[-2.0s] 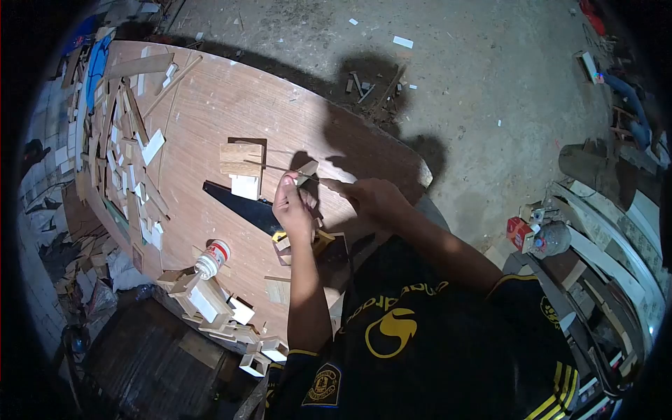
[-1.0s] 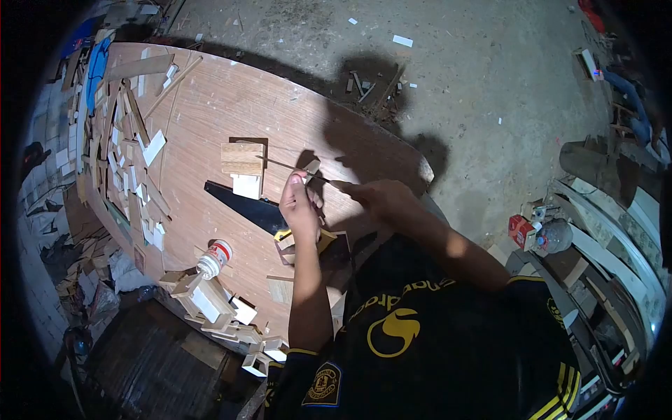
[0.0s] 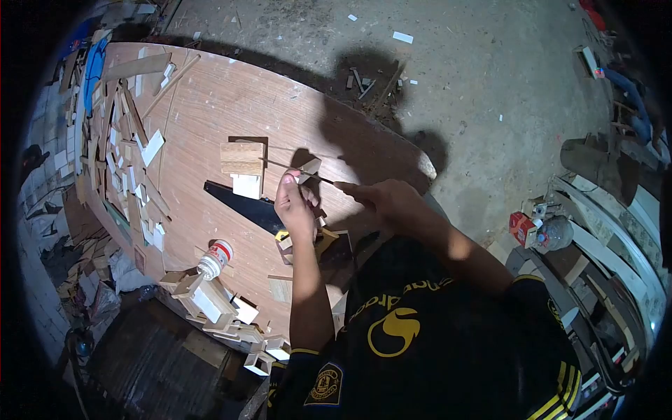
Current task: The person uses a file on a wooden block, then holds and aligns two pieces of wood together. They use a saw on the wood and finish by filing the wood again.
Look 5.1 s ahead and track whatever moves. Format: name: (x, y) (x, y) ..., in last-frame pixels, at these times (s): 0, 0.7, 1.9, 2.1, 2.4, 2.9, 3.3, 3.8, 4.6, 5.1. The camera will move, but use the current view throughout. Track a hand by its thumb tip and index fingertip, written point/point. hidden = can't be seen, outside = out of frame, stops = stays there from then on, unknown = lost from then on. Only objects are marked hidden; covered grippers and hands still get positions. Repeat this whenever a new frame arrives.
long metal file with black handle: (312, 175) (313, 175) (296, 176) (295, 178) (293, 179) (304, 175) hidden hidden (251, 288) (280, 366)
notched wooden block: (307, 171) (307, 171) (307, 175) (306, 178) (306, 176) (308, 174) (293, 182) (293, 286) (298, 334) (311, 355)
left hand: (288, 176)/(300, 173) (285, 175)/(298, 172) (293, 187)/(286, 181) (305, 190)/(284, 189) (304, 189)/(289, 197) (300, 180)/(285, 185) (282, 198)/(273, 205) (300, 296)/(284, 303) (312, 346)/(298, 312) (333, 364)/(310, 355)
right hand: (353, 210)/(337, 186) (355, 207)/(339, 182) (345, 202)/(322, 182) (346, 204)/(324, 185) (338, 219)/(321, 184) (363, 203)/(337, 185) (431, 219)/(415, 196) (395, 204)/(380, 181) (387, 284)/(333, 271) (391, 331)/(327, 348)

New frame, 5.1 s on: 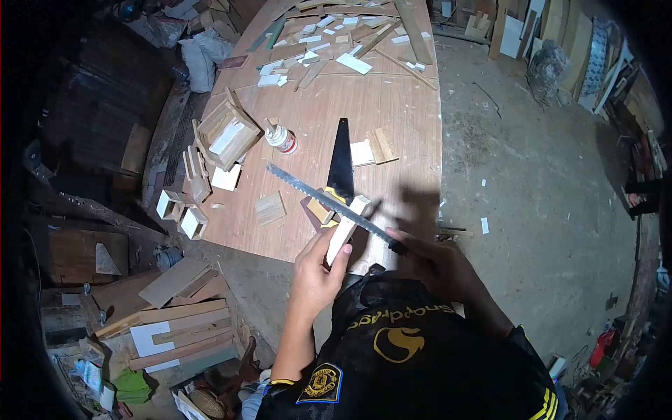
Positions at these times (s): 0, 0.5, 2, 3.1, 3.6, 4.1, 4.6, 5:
long metal file with black handle: (338, 208) (333, 208) (346, 193) (345, 189) (457, 105) (312, 195) (310, 208) (317, 206)
notched wooden block: (346, 229) (332, 220) (345, 208) (335, 199) (329, 213) (335, 218) (328, 227) (345, 238)
left hand: (347, 247)/(341, 229) (328, 237)/(321, 221) (344, 223)/(334, 205) (337, 211)/(328, 199) (334, 230)/(326, 216) (326, 246)/(328, 232) (317, 253)/(318, 231) (335, 259)/(334, 242)
right hand: (414, 259)/(394, 229) (405, 255)/(389, 226) (421, 243)/(402, 217) (418, 237)/(403, 221) (472, 197)/(466, 174) (405, 242)/(381, 207) (404, 245)/(382, 221) (408, 251)/(386, 223)

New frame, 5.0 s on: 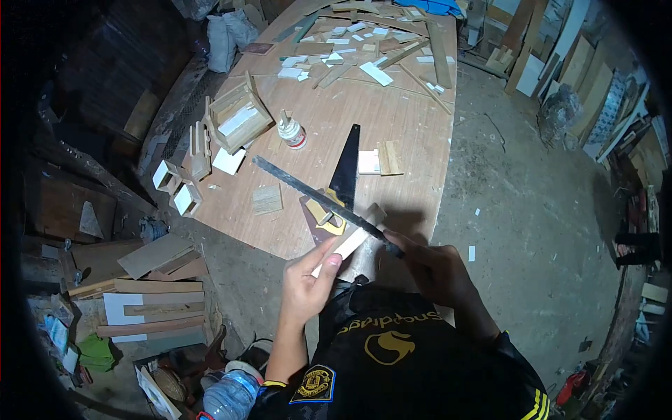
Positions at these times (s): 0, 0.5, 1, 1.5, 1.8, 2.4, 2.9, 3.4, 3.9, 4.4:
long metal file with black handle: (329, 204) (340, 208) (341, 195) (342, 197) (345, 189) (340, 200) (340, 203) (460, 149) (315, 210) (314, 211)
notched wooden block: (351, 239) (343, 233) (358, 232) (341, 220) (343, 217) (330, 217) (344, 231) (324, 236) (318, 256) (310, 256)
left hand: (338, 258)/(338, 242) (332, 253)/(332, 237) (340, 251)/(340, 236) (326, 240)/(327, 224) (332, 238)/(331, 223) (315, 236)/(320, 226) (330, 250)/(329, 235) (311, 261)/(311, 239) (315, 279)/(303, 256) (316, 279)/(301, 250)
right hand: (409, 262)/(394, 232) (414, 266)/(399, 239) (412, 259)/(398, 234) (413, 260)/(399, 231) (412, 255)/(399, 226) (410, 259)/(395, 233) (404, 265)/(389, 236) (471, 250)/(474, 218) (397, 277)/(388, 247) (368, 276)/(364, 257)

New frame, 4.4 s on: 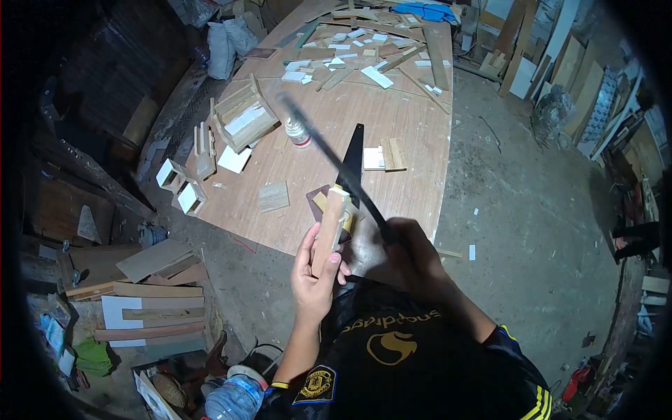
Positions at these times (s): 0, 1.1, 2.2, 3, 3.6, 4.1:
long metal file with black handle: (344, 174) (304, 160) (383, 202) (372, 195) stops
notched wooden block: (331, 231) (300, 214) (269, 202) (271, 200) (277, 178) (262, 168)
narrow plywood block: hidden hidden (311, 190) (320, 188) (240, 155) (225, 154)
left hand: (337, 253)/(321, 227) (294, 238)/(295, 221) (260, 207)/(273, 208) (266, 208)/(274, 201) (276, 185)/(284, 174) (259, 174)/(273, 165)
right hand: (390, 246)/(384, 228) (308, 217)/(309, 217) (371, 232)/(378, 227) (345, 214)/(356, 208) (292, 202)/(294, 198) (273, 202)/(282, 191)

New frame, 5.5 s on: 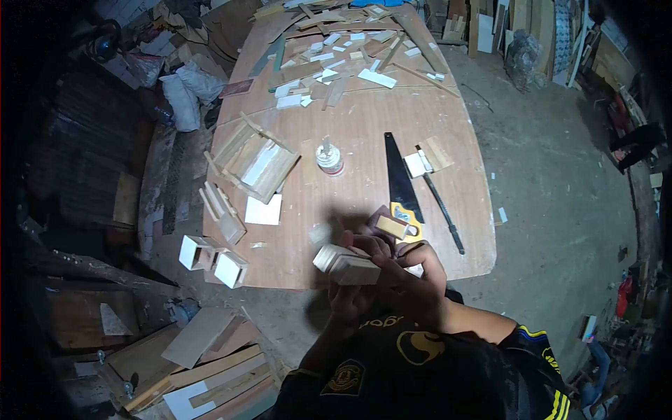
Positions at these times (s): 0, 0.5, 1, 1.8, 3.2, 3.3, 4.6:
notched wooden block: (341, 258) (317, 276) (319, 270) (326, 265) (408, 270) (408, 274) (437, 265)
narrow plywood block: (355, 271) (329, 294) (325, 285) (329, 277) (398, 278) (396, 282) (427, 261)
left hand: (350, 271)/(361, 226) (322, 319)/(292, 247) (322, 312)/(299, 234) (319, 289)/(308, 243) (381, 269)/(384, 241) (380, 275)/(381, 246) (439, 265)/(427, 242)
right hand: (378, 282)/(378, 261) (355, 298)/(357, 274) (354, 290)/(363, 271) (357, 291)/(376, 262) (455, 295)/(452, 279) (454, 296)/(451, 283) (460, 292)/(457, 275)

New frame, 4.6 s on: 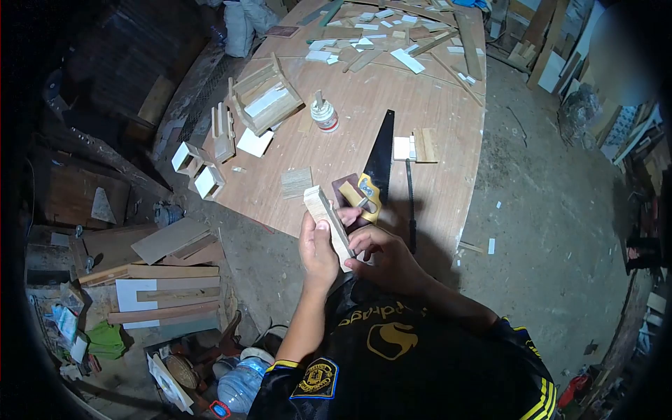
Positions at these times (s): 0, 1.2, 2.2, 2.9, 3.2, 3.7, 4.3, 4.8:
notched wooden block: (330, 226) (327, 219) (280, 199) (286, 194) (277, 195) (298, 200) (351, 194) (370, 200)
narrow plywood block: (337, 225) (382, 220) (325, 216) stops
left hand: (320, 221)/(332, 200) (323, 213)/(314, 209) (270, 199)/(283, 201) (279, 190)/(289, 195) (272, 192)/(284, 194) (291, 196)/(302, 198) (345, 185)/(355, 187) (364, 194)/(373, 200)
right hand: (349, 268)/(353, 250) (376, 244)/(385, 224) (310, 225)/(324, 189) (308, 217)/(326, 230) (301, 226)/(324, 229) (318, 215)/(329, 216) (388, 207)/(389, 221) (398, 210)/(396, 222)

